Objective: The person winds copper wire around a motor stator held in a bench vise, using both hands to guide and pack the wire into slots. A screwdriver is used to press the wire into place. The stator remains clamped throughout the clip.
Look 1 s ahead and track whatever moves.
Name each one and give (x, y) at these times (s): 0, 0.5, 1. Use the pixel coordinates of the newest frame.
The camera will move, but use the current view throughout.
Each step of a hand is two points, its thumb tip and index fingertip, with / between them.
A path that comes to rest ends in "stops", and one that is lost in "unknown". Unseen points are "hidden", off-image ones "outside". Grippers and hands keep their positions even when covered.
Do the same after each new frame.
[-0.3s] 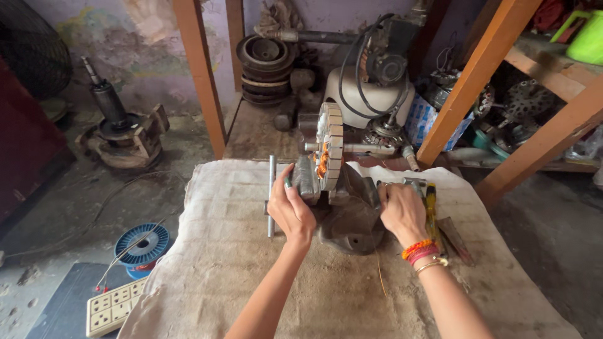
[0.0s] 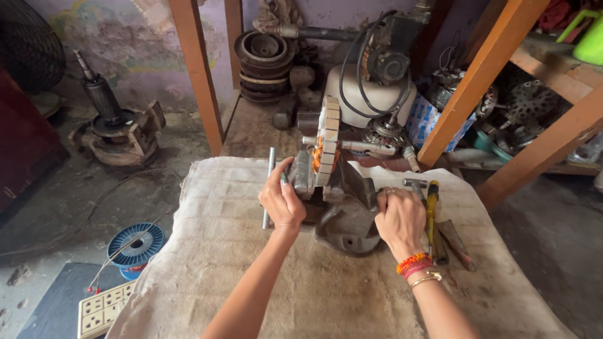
left hand: (288, 180)/(290, 159) (290, 188)/(290, 163) (275, 185)/(256, 153)

